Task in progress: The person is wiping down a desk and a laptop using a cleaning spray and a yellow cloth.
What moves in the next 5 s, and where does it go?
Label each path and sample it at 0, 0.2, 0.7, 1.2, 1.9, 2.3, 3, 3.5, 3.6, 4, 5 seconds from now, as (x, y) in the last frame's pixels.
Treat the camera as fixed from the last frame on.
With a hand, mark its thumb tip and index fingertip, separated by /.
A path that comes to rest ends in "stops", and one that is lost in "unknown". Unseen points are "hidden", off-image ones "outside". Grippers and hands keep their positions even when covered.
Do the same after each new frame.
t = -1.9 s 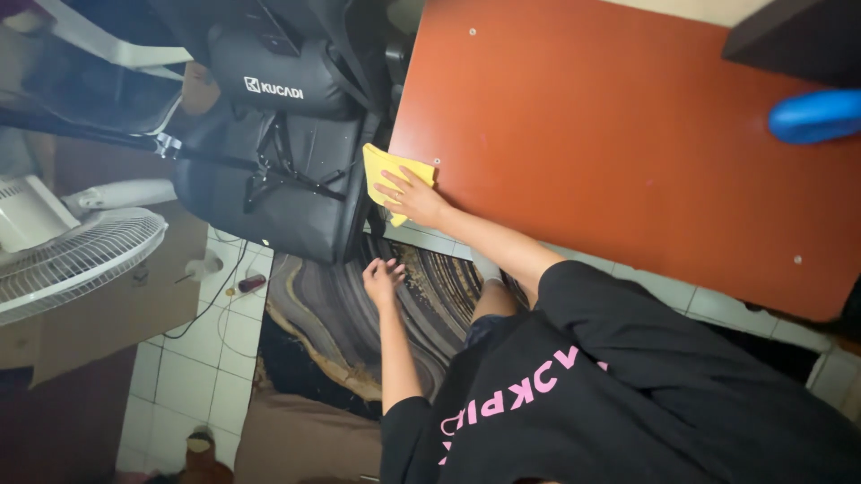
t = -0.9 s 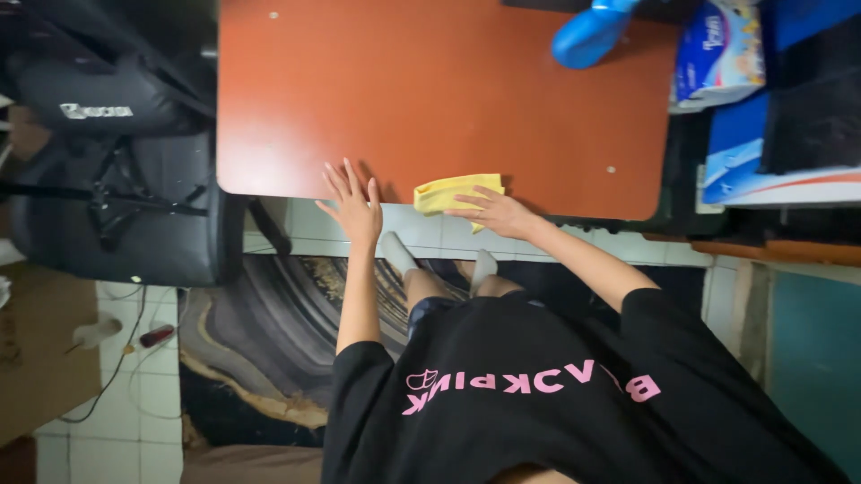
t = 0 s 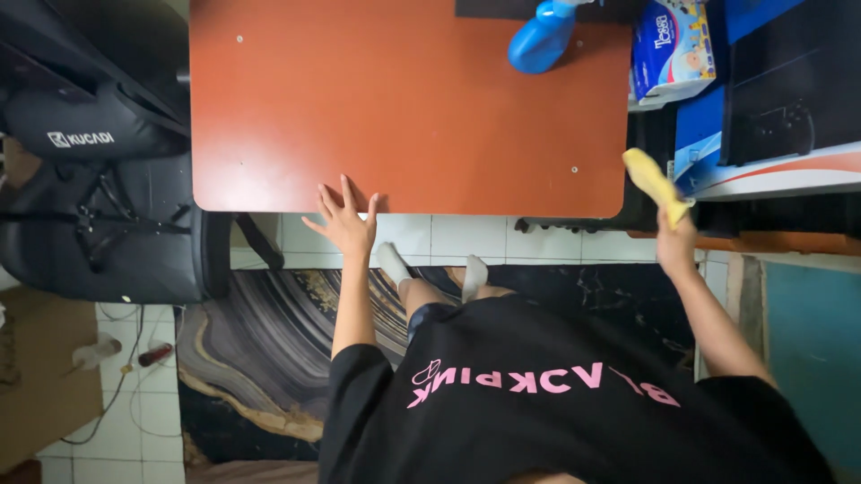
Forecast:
yellow cloth: (655, 186) (657, 148) (460, 133) (224, 144) (416, 54) (279, 25) (210, 112) (386, 133) (434, 142) (577, 181) (567, 185)
left hand: (377, 194)/(339, 173) (346, 192)/(321, 172) (278, 211)/(247, 173) (270, 208)/(241, 185) (268, 197)/(232, 161) (268, 196)/(240, 161) (256, 199)/(229, 166) (279, 197)/(237, 175) (279, 194)/(235, 176) (371, 183)/(328, 138) (372, 189)/(334, 142)
right hand: (657, 204)/(660, 188) (635, 171)/(653, 153) (431, 153)/(444, 116) (240, 184)/(204, 158) (375, 61)/(395, 25) (246, 48)/(257, 4) (231, 152)/(191, 126) (391, 176)/(361, 144) (432, 182)/(410, 148) (545, 197)/(558, 165) (531, 198)/(548, 168)

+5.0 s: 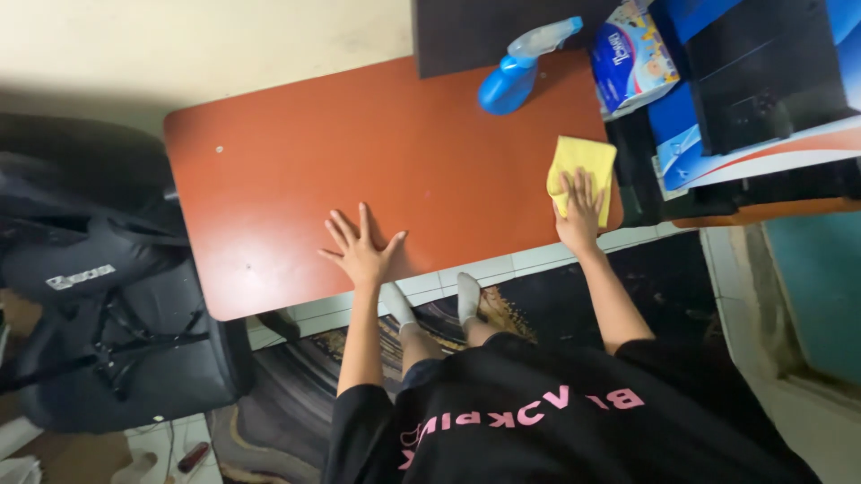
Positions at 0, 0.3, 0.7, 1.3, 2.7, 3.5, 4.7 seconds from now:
yellow cloth: (583, 179) (531, 224) (419, 229) (362, 180) (266, 133) (224, 267) (644, 124)
left hand: (405, 235)/(358, 203) (380, 242)/(355, 217) (262, 302)/(247, 296) (241, 310)/(212, 304) (239, 314)/(214, 308) (228, 314)/(203, 301) (408, 140)/(389, 114)
right hand: (551, 199)/(560, 168) (493, 234)/(510, 212) (431, 220)/(422, 215) (351, 206)/(341, 180) (227, 151)/(244, 118) (260, 295)/(219, 290) (668, 103)/(695, 73)

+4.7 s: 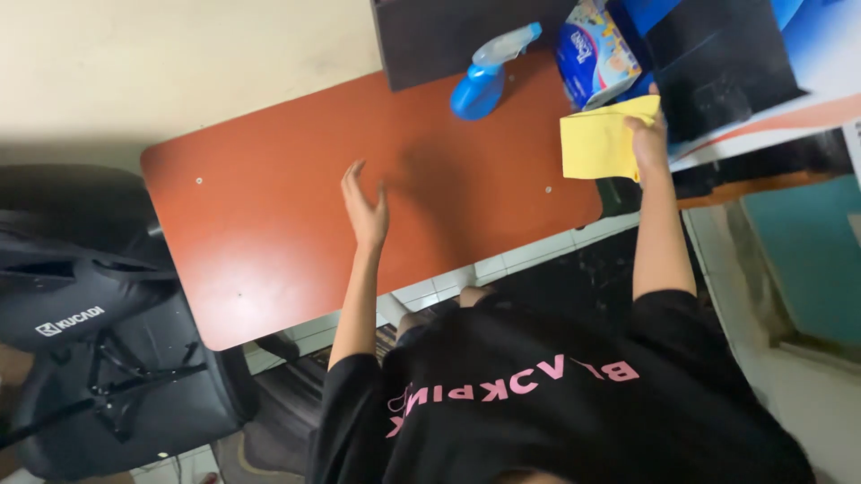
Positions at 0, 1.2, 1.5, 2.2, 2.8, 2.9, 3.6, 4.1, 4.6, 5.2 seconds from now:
yellow cloth: (605, 140) (620, 178) (620, 145) (477, 138) (401, 209) (483, 155) (274, 230) (289, 292) (426, 141) (244, 167)
blue spray bottle: (486, 78) (488, 96) (430, 156) (287, 300) (168, 417) (162, 423) (139, 480) (121, 473) (121, 457) outside
left hand: (381, 184)/(360, 162) (503, 105)/(468, 81) (450, 151)/(423, 142) (294, 284)/(271, 286) (181, 386)/(154, 397) (165, 400)/(136, 413) (150, 449)/(113, 470) (133, 444)/(98, 460) (128, 433)/(94, 444) (121, 461)/(88, 474)
right hand: (624, 119)/(645, 88) (652, 159)/(633, 156) (638, 139)/(617, 134) (453, 161)/(451, 139) (427, 204)/(416, 201) (485, 162)/(481, 155) (280, 268)/(251, 249) (313, 272)/(300, 272) (395, 135)/(416, 119) (211, 194)/(213, 156)

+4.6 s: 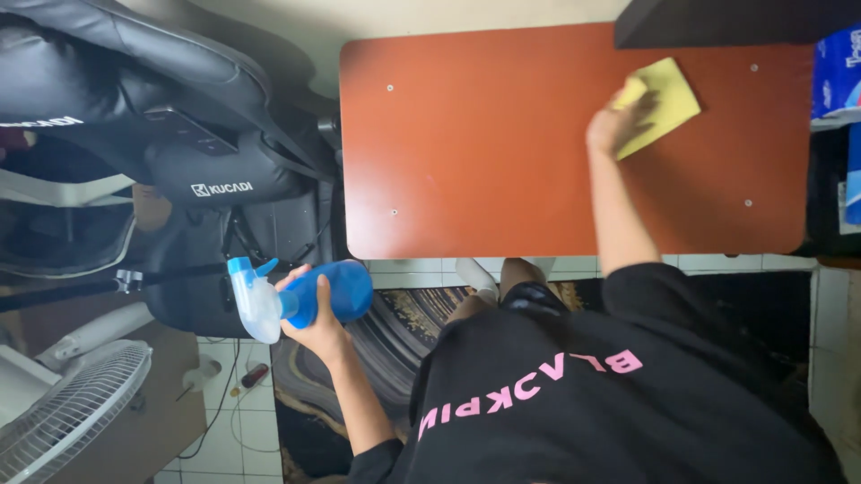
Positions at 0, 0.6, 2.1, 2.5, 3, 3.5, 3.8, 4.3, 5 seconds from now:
yellow cloth: (655, 106) (458, 66) (378, 147) (408, 218) (549, 195) (797, 202) (742, 134) (508, 168) (783, 117)
blue spray bottle: (307, 297) (285, 322) (289, 347) (308, 337) (399, 280) (460, 257) (459, 251) (407, 235) (454, 204)
left hand: (322, 278)/(294, 276) (301, 300)/(274, 299) (305, 321)/(277, 327) (322, 311)/(294, 317) (418, 259)/(390, 259) (481, 239)/(454, 233) (479, 234)/(449, 226) (431, 219)/(401, 208) (478, 194)/(450, 179)
right hand: (624, 88)/(655, 77) (412, 82)/(437, 42) (388, 187)/(363, 173) (438, 242)/(399, 244) (579, 229)/(534, 222) (771, 224)/(767, 199) (711, 176)/(713, 162) (514, 208)/(487, 191) (732, 153)/(732, 112)

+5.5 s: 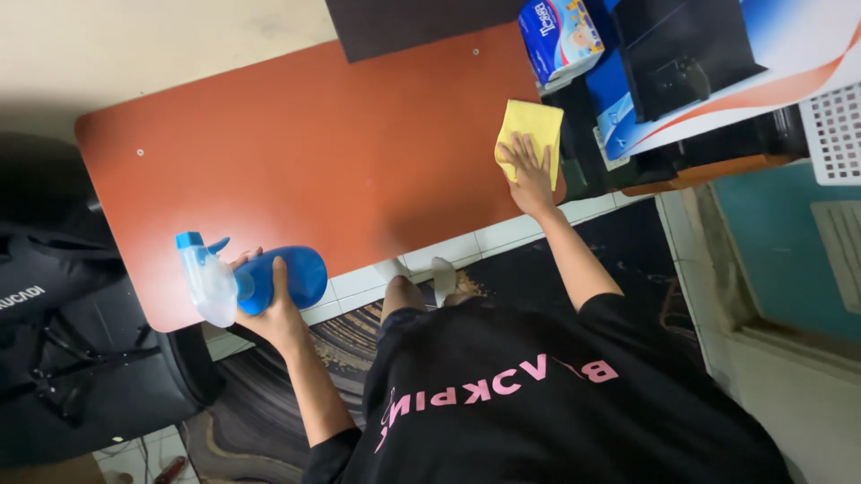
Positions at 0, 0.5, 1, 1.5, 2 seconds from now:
yellow cloth: (530, 141) (537, 112) (542, 157) (495, 202) (391, 232)
blue spray bottle: (258, 282) (262, 332) (235, 344) (123, 362) (63, 366)
left hand: (280, 261)/(241, 257) (282, 307)/(243, 306) (254, 321)/(224, 320) (152, 338)/(107, 335) (95, 341)/(51, 338)
right hand: (504, 170)/(497, 141) (511, 132)/(505, 108) (516, 167)/(519, 146) (469, 195)/(492, 185) (352, 233)/(368, 211)

